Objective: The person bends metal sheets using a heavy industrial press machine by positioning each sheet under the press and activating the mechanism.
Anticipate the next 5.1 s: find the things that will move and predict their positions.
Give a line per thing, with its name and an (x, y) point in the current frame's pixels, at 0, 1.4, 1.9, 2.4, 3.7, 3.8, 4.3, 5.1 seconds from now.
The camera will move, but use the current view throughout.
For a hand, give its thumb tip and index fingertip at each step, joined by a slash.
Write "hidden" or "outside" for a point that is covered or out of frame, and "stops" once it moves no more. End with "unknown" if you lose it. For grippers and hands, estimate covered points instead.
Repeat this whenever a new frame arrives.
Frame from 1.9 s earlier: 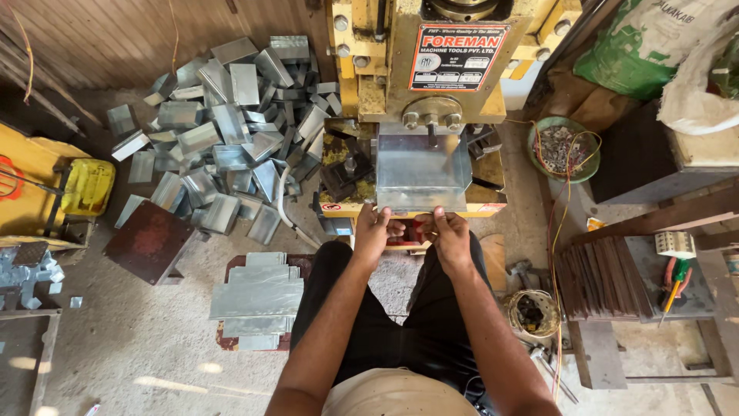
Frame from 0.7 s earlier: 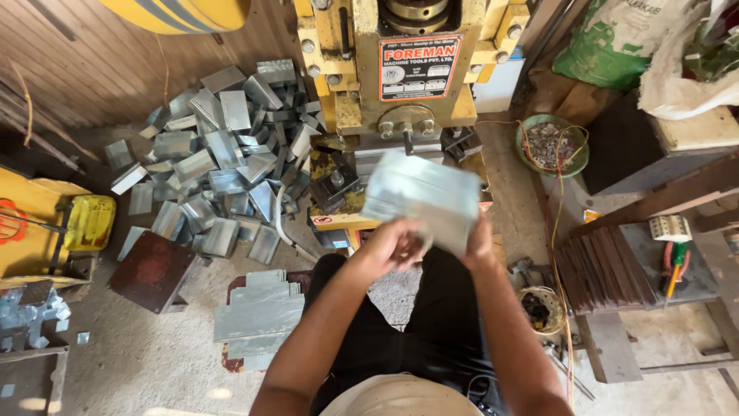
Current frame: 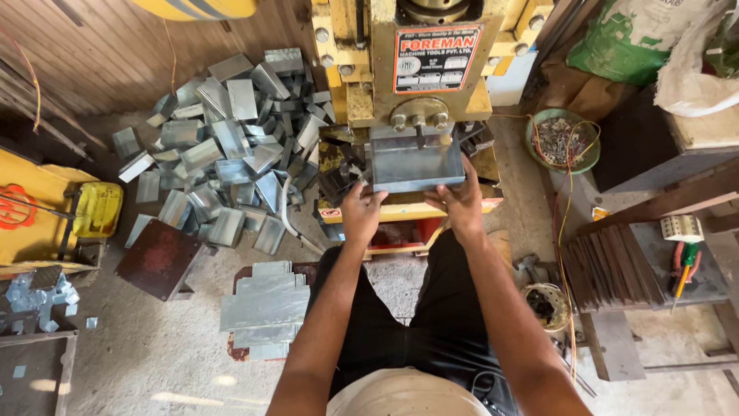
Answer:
galvanized metal sheet: (417, 162) (326, 270) (199, 149) hidden hidden hidden hidden hidden
galvanized metal sheet: (264, 307) (264, 307) (264, 307) (256, 299) (238, 239) (266, 228) (427, 194) (420, 186)
left hand: (386, 191)/(378, 182) (301, 289)/(294, 287) (186, 211)/(190, 195) (313, 299)/(300, 281) (251, 273)/(240, 269) (263, 263)/(254, 260) (387, 212)/(381, 201) (361, 192)/(368, 198)
right hand: (439, 187)/(458, 157) (365, 268)/(364, 251) (367, 275)/(360, 270) (381, 280)/(374, 277) (379, 269)/(373, 266) (387, 264)/(380, 258) (469, 219)/(463, 205) (497, 184)/(456, 191)

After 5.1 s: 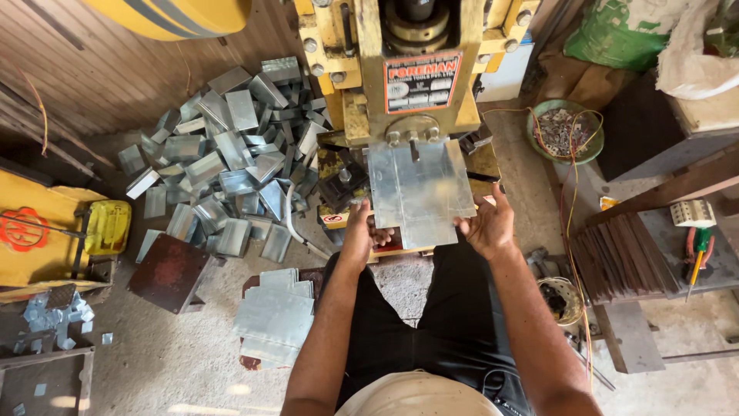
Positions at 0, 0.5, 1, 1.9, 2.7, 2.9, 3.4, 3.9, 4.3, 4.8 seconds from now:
galvanized metal sheet: (420, 191) (431, 180) (418, 198) (415, 186) (405, 174) (409, 175) (415, 166) (419, 184) (419, 182) (408, 164)
left hand: (363, 199)/(370, 205) (353, 209)/(382, 203) (393, 214)/(391, 209) (360, 210)/(379, 219) (380, 210)/(372, 203) (382, 210)/(378, 205) (403, 226)/(405, 224) (413, 200)/(427, 217) (349, 203)/(375, 198) (372, 196)/(361, 189)
right hand: (497, 184)/(457, 193) (474, 180)/(466, 176) (486, 214)/(482, 209) (495, 186)/(464, 190) (433, 213)/(423, 215) (431, 208)/(423, 214) (439, 208)/(429, 209) (475, 199)/(448, 202) (451, 194)/(464, 177) (435, 188)/(450, 164)

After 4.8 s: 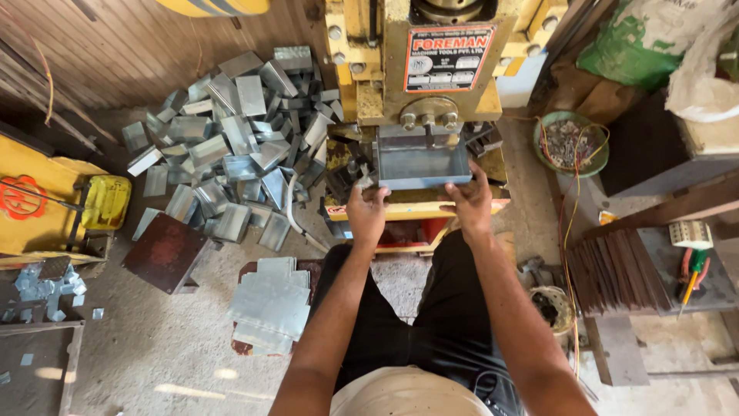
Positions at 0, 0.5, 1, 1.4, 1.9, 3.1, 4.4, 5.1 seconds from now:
galvanized metal sheet: (423, 161) (425, 168) (403, 220) (301, 270) hidden hidden (145, 115) (145, 115)
galvanized metal sheet: (269, 304) (269, 304) (269, 304) (269, 304) (269, 304) (269, 304) (390, 273) (427, 198)
left hand: (385, 189)/(374, 181) (399, 192)/(382, 177) (357, 238)/(368, 250) (281, 284)/(292, 292) (271, 247)/(240, 255) (310, 309)/(314, 290) (324, 218)/(372, 200) (388, 224)/(389, 229)
right hand: (448, 187)/(465, 164) (447, 184)/(458, 168) (447, 230)/(460, 208) (371, 283)/(364, 275) (406, 261)/(397, 257) (407, 267)/(400, 267) (460, 275)/(438, 267) (462, 230)/(462, 219)

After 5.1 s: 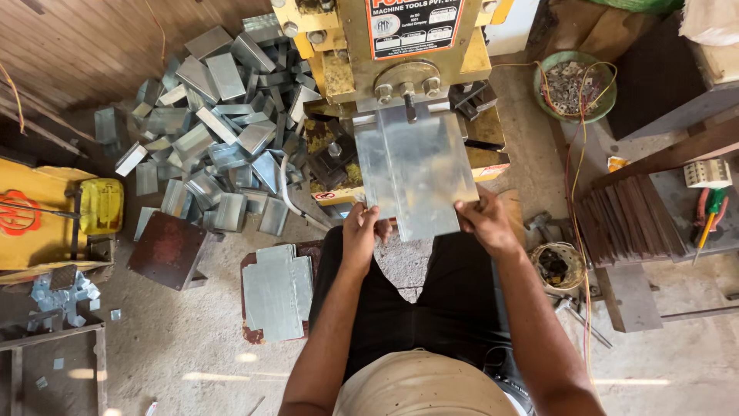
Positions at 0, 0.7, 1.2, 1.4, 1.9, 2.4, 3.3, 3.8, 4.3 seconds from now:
galvanized metal sheet: (416, 171) (412, 163) (402, 157) (436, 153) (419, 169) (411, 152) (410, 144) stops
left hand: (375, 206)/(378, 211) (347, 185)/(377, 192) (341, 188)/(381, 180) (366, 205)/(403, 190) (394, 190)/(397, 190) (367, 193)/(372, 194) (357, 185)/(389, 178) (378, 182)/(376, 177) (385, 203)/(391, 203)
right hand: (455, 204)/(454, 191) (456, 192)/(460, 180) (461, 148)/(451, 147) (463, 179)/(455, 172) (495, 186)/(480, 188) (489, 165)/(458, 169) (469, 143)/(460, 149) (426, 182)/(413, 189) (427, 177)/(418, 183)

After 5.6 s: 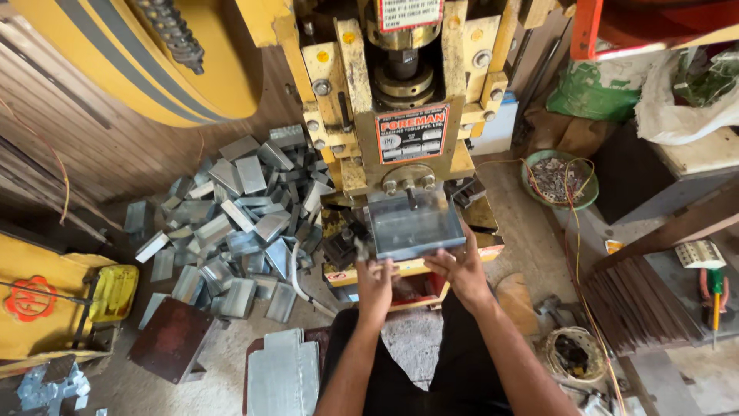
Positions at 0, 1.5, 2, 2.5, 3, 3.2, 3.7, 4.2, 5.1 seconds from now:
galvanized metal sheet: (416, 224) (373, 313) (234, 318) hidden hidden hidden hidden hidden hidden
galvanized metal sheet: (282, 374) (282, 374) (282, 374) (282, 374) (282, 374) (270, 391) (250, 337) (427, 301) (422, 262)
left hand: (392, 259)/(370, 246) (341, 328)/(334, 327) (238, 356)/(249, 349) (309, 367)/(277, 351) (325, 405)/(294, 383) (296, 406)/(274, 386) (253, 365)/(246, 364) (378, 314)/(371, 306) (388, 285)/(392, 290)
right hand: (441, 252)/(455, 222) (408, 303)/(418, 285) (372, 357)/(366, 356) (383, 345)/(378, 347) (389, 347)/(384, 350) (397, 350)/(391, 352) (408, 329)/(397, 337) (467, 327)/(458, 307) (477, 267)/(472, 254)

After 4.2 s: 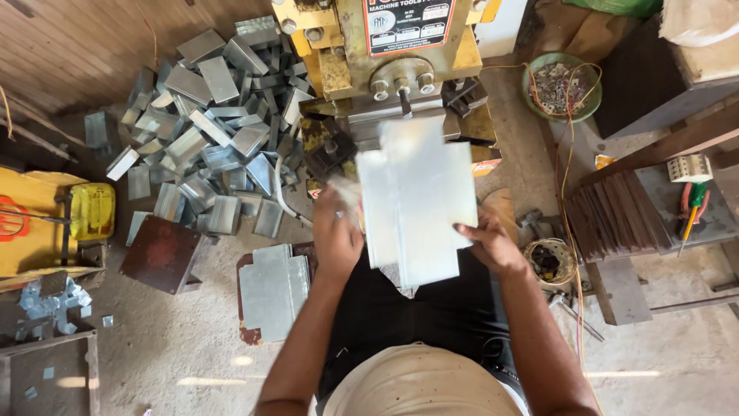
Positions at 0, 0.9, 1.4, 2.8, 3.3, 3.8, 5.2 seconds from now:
galvanized metal sheet: (416, 202) (410, 161) (408, 160) (409, 152) (410, 145) (412, 142) (403, 143)
left hand: (363, 216)/(356, 208) (374, 188)/(378, 194) (353, 179)/(378, 193) (373, 191)/(370, 192) (350, 175)/(380, 185) (342, 175)/(369, 174) (394, 204)/(398, 206)
right hand: (455, 227)/(447, 209) (469, 168)/(465, 155) (491, 152)/(468, 149) (479, 166)/(457, 169) (491, 152)/(460, 159) (479, 128)/(450, 139) (420, 179)/(415, 184)

